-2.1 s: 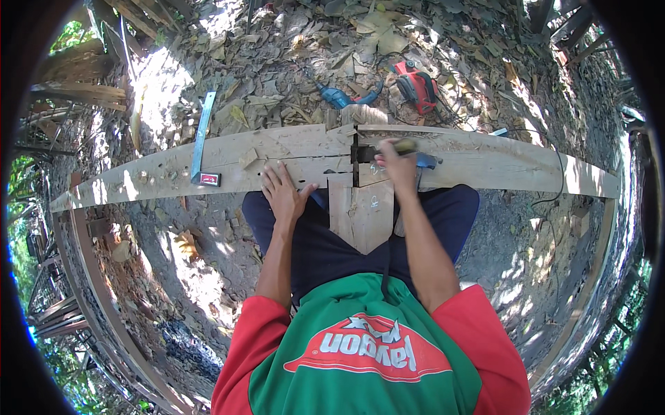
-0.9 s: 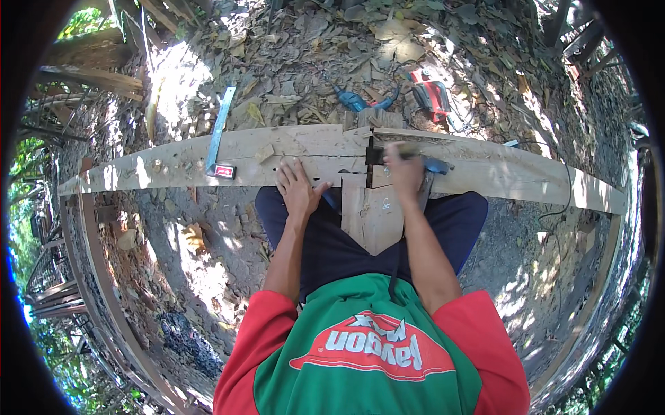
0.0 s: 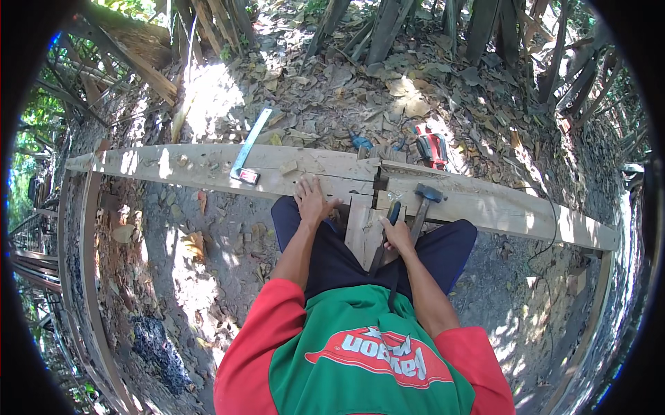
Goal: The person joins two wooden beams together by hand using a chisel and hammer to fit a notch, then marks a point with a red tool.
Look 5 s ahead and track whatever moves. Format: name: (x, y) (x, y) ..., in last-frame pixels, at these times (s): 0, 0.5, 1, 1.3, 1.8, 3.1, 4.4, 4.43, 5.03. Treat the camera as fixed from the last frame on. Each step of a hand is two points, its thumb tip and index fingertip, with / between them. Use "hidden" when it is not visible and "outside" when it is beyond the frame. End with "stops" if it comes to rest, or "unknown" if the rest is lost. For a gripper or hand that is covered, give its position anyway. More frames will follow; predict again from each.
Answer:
wide chisel with yellow-black handle: (387, 233) (389, 233) (397, 237) (397, 237) (430, 199) (400, 186) (398, 182) (407, 185) (474, 220)
left hand: (340, 201)/(312, 176) (334, 200)/(311, 175) (257, 289)/(244, 274) (276, 278)/(263, 276) (304, 205)/(293, 198) (327, 192)/(321, 182) (333, 179)/(324, 167) (333, 179)/(324, 167) (377, 237)/(392, 210)
right hand: (381, 217)/(388, 232) (383, 224)/(399, 234) (390, 222)/(403, 233) (390, 222)/(401, 235) (419, 198)/(422, 199) (391, 183)/(397, 179) (391, 177)/(391, 183) (398, 176)/(395, 184) (495, 219)/(484, 216)

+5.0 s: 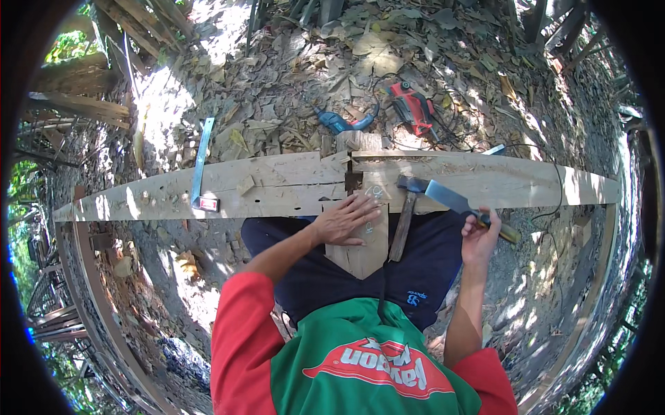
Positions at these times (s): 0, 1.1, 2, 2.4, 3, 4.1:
wide chisel with yellow-black handle: (471, 213) (284, 196) (327, 162) (355, 165) (357, 170) (342, 164)
short sledge hammer with wooden handle: (406, 210) (405, 207) (408, 214) (424, 209) (471, 246) (393, 175)
left hand: (361, 240)/(373, 208) (293, 182)/(287, 179) (354, 161)/(345, 159) (381, 178)/(369, 170) (377, 181)/(365, 176) (359, 172)/(356, 165)
right hand: (495, 212)/(483, 206) (391, 224)/(409, 220) (396, 228)/(401, 226) (411, 216)/(414, 220) (442, 243)/(452, 230) (388, 196)/(397, 174)

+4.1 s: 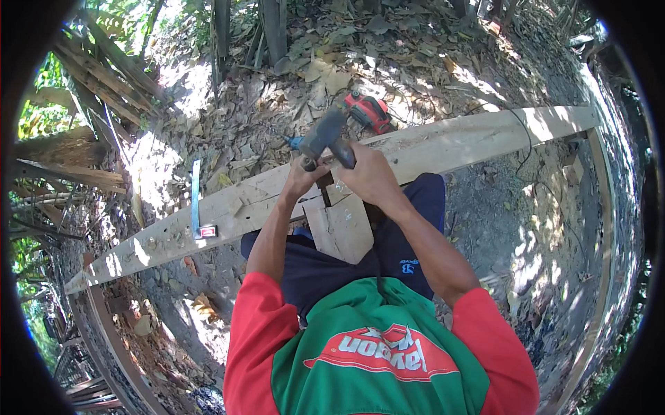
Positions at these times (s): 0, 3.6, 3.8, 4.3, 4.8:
wide chisel with yellow-black handle: (310, 166) (321, 168) (322, 176) (320, 168) (334, 187)
short sledge hammer with wooden handle: (338, 148) hidden (351, 165) (389, 213) (392, 214)
left hand: (325, 169)/(322, 165) (338, 172)/(331, 170) (336, 162)/(333, 155) (337, 169)/(328, 169) (347, 184)/(338, 183)
right hand: (339, 166)/(344, 150) outside (353, 179)/(359, 167) (387, 222)/(396, 215) (390, 224)/(399, 217)

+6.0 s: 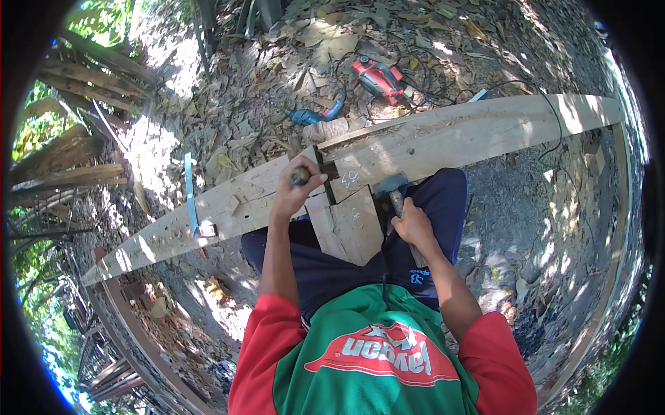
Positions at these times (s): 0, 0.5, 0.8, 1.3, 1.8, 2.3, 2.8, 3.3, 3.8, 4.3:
wide chisel with yellow-black handle: (304, 176) (301, 174) (309, 169) (317, 167) (302, 180) (320, 163) (327, 159) (278, 160) (301, 139) (312, 154)
short sledge hammer with wooden handle: (399, 207) (400, 202) (416, 176) (346, 171) (322, 178) hidden (396, 180) (399, 199) (398, 198) (391, 183)
left hand: (324, 174)/(314, 172) (316, 174)/(306, 172) (328, 172)/(320, 169) (336, 166)/(332, 157) (321, 167)/(317, 154) (338, 169)/(330, 162) (346, 167)/(335, 164) (308, 148)/(290, 147) (326, 134)/(316, 139) (333, 153)/(326, 149)
right hand: (396, 219)/(407, 210) (396, 210)/(403, 205) (403, 198)/(410, 185) (352, 188)/(358, 169) (332, 200)/(336, 182) unknown

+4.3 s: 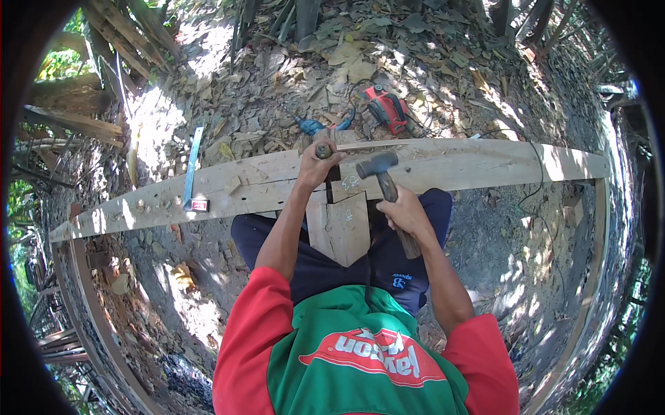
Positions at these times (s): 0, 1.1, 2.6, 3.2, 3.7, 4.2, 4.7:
wide chisel with yellow-black handle: (323, 154) (336, 151) (342, 156) (324, 151) (273, 124) (303, 155) (270, 176)
short sledge hammer with wooden handle: (389, 191) hidden hidden (401, 196) (400, 223) (397, 217) (393, 200)
left hand: (342, 157)/(337, 152) (352, 158)/(343, 156) (360, 165)/(351, 162) (344, 155)/(338, 151) (301, 118)/(283, 112) (320, 146)/(310, 150) (270, 171)/(260, 174)
right hand: (381, 205)/(385, 201) (599, 67)/(573, 42) unknown

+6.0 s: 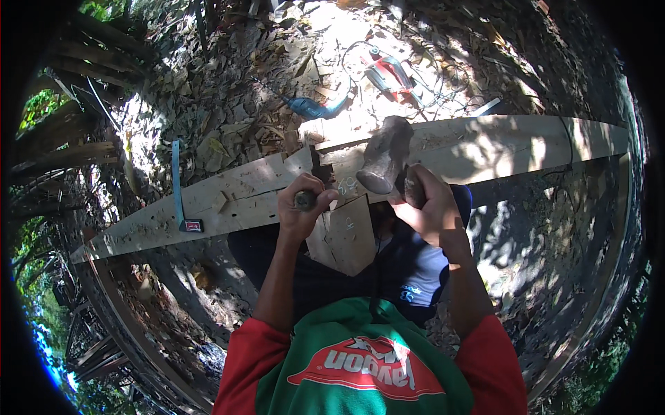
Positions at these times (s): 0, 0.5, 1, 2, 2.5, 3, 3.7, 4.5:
wide chisel with yellow-black handle: (306, 198) hidden hidden (322, 164) (327, 169) (325, 171) (318, 143) (326, 170)
short sledge hammer with wooden handle: (400, 174) (326, 195) (320, 200) (406, 236) hidden hidden (412, 203) (483, 179)
left hand: (333, 190)/(322, 192) (323, 192)/(316, 181) (324, 184)/(319, 174) (347, 163)/(335, 166) (350, 173)/(337, 175) (344, 176)/(335, 174) (338, 144)/(331, 147) (351, 175)/(339, 171)
right hand: (394, 201)/(400, 173) (344, 204)/(348, 188) (338, 227)/(333, 207) (395, 251)/(402, 248) unknown

